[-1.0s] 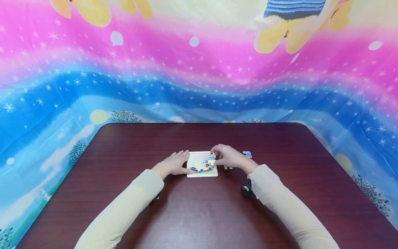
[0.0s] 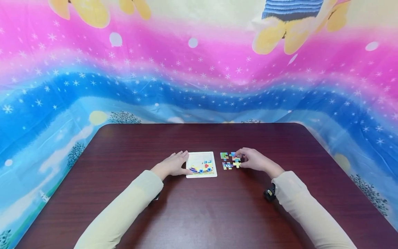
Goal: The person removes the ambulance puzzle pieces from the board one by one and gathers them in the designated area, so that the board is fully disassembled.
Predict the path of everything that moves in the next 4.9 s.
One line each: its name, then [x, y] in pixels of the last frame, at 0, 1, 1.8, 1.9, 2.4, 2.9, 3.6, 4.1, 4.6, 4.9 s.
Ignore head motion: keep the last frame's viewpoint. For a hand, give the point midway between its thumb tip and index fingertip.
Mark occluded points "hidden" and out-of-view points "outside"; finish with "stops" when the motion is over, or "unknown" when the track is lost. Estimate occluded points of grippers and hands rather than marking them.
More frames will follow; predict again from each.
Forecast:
right hand: [239, 161] [241, 165] [239, 163] [239, 161] [228, 158] [216, 160] [210, 165] stops

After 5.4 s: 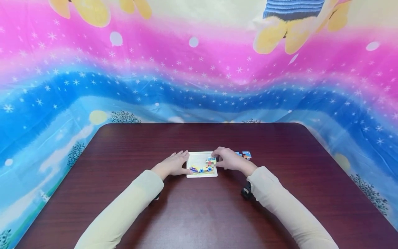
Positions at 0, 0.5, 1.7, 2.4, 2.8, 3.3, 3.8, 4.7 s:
puzzle piece with red cross and windows: [211, 161] [224, 159] [248, 163] stops
right hand: [215, 162] [228, 160] [252, 164] [255, 165] [254, 165] [249, 159] [233, 158] [202, 165]

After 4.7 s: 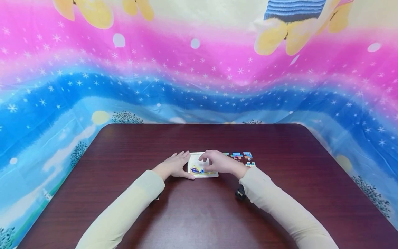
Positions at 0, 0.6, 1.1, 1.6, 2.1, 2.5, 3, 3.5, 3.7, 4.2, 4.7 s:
corner puzzle piece with blue and red stripe: [195, 171] [195, 171] [195, 170] [195, 169] [197, 167] [205, 165] [218, 167] [229, 174] [231, 176] stops
right hand: [203, 166] [198, 171] [198, 172] [198, 171] [200, 168] [207, 166] [220, 169] [232, 175] [234, 177] [234, 178] [232, 174]

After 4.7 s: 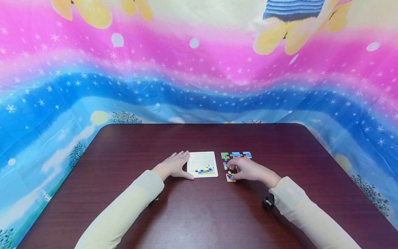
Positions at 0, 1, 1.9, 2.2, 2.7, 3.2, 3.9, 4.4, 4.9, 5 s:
edge puzzle piece with blue wheel: [201, 171] [201, 171] [201, 171] [202, 170] [202, 170] [204, 168] [222, 166] [241, 174] [243, 177] [243, 177]
right hand: [231, 174] [208, 169] [204, 172] [204, 172] [204, 171] [207, 168] [224, 168] [242, 175] [245, 179] [245, 179]

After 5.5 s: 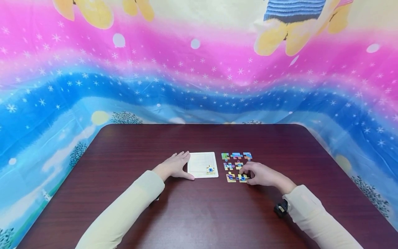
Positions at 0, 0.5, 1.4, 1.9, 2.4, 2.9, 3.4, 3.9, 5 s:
corner puzzle piece with blue wheel: [211, 170] [211, 170] [211, 170] [211, 170] [210, 170] [211, 170] [211, 170] [211, 169] [235, 166]
right hand: [245, 179] [241, 175] [216, 172] [213, 173] [212, 172] [212, 173] [212, 173] [212, 173] [238, 167]

